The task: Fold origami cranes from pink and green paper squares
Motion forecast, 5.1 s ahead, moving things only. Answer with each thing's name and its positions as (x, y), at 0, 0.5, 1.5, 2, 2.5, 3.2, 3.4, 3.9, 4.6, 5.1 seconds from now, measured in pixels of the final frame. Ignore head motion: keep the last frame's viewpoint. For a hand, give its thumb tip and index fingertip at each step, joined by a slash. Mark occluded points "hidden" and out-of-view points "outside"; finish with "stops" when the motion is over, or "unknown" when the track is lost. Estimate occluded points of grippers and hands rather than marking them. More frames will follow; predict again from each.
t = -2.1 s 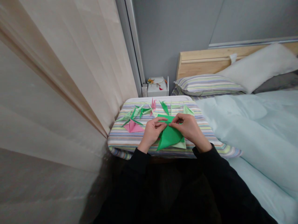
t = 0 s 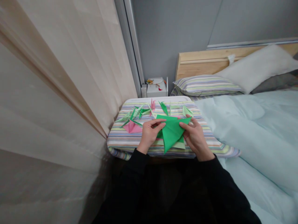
green folded origami paper: (174, 131) (173, 129) (175, 132) (174, 146) (171, 148) stops
left hand: (166, 124)/(166, 121) (166, 123)/(165, 121) (169, 127)/(169, 123) (172, 130)/(164, 133) (169, 125)/(165, 130) (166, 121)/(160, 129) (169, 125)/(164, 128) (167, 123)/(163, 129) (168, 126)/(165, 129) (165, 121)/(159, 130)
right hand: (180, 122)/(186, 115) (170, 129)/(173, 123) (176, 121)/(178, 122) (167, 135)/(175, 136) (164, 139)/(175, 137) (163, 139)/(176, 135) (164, 139)/(177, 136) (164, 140)/(177, 137) (163, 131)/(167, 134) (162, 132)/(169, 136)

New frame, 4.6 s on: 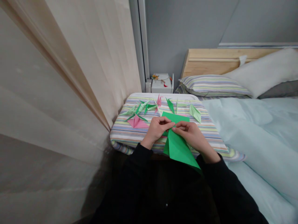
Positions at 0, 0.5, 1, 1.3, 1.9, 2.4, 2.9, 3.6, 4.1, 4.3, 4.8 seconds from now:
green folded origami paper: (179, 147) (179, 148) (180, 148) (177, 148) (178, 148) (178, 149) (178, 147) (175, 137) (179, 130) (192, 121) (173, 122)
left hand: (177, 124)/(172, 127) (173, 118)/(167, 127) (174, 121)/(173, 123) (174, 120)/(170, 126) (174, 121)/(172, 124) (174, 122)/(171, 125) (174, 119)/(172, 123) (167, 114)/(165, 119) (163, 112)/(161, 116) (166, 114)/(165, 116) (176, 122)/(174, 118)
right hand: (171, 129)/(174, 132) (169, 130)/(176, 135) (171, 130)/(177, 134) (170, 130)/(177, 135) (173, 125)/(175, 129) (171, 125)/(173, 129) (173, 125)/(174, 129) (175, 130)/(178, 135) (190, 129)/(193, 129) (205, 115)/(212, 108) (177, 117)/(183, 100)

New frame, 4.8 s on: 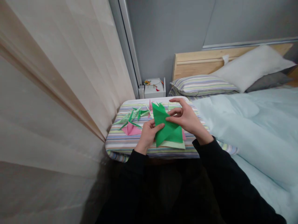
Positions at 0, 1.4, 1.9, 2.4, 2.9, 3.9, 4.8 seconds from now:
green folded origami paper: (163, 126) (163, 130) (163, 132) (163, 133) (164, 132) (166, 132) (170, 135)
left hand: (166, 125)/(165, 122) (164, 123)/(165, 118) (164, 125)/(165, 120) (165, 125)/(165, 120) (165, 124)/(164, 120) (160, 120)/(160, 117) (166, 124)/(165, 119)
right hand: (166, 120)/(169, 104) (171, 123)/(174, 126) (171, 122)/(174, 126) (171, 121)/(174, 125) (171, 122)/(174, 126) (169, 128)/(176, 135) (172, 130)/(179, 137)

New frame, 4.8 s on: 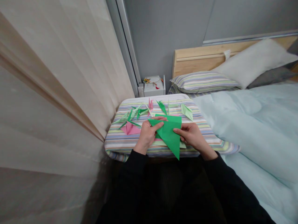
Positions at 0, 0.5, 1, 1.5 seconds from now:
green folded origami paper: (169, 134) (169, 132) (164, 127) (171, 133)
right hand: (172, 129)/(179, 136) (172, 128)/(179, 134) (165, 130)/(166, 132) (172, 135)/(173, 138)

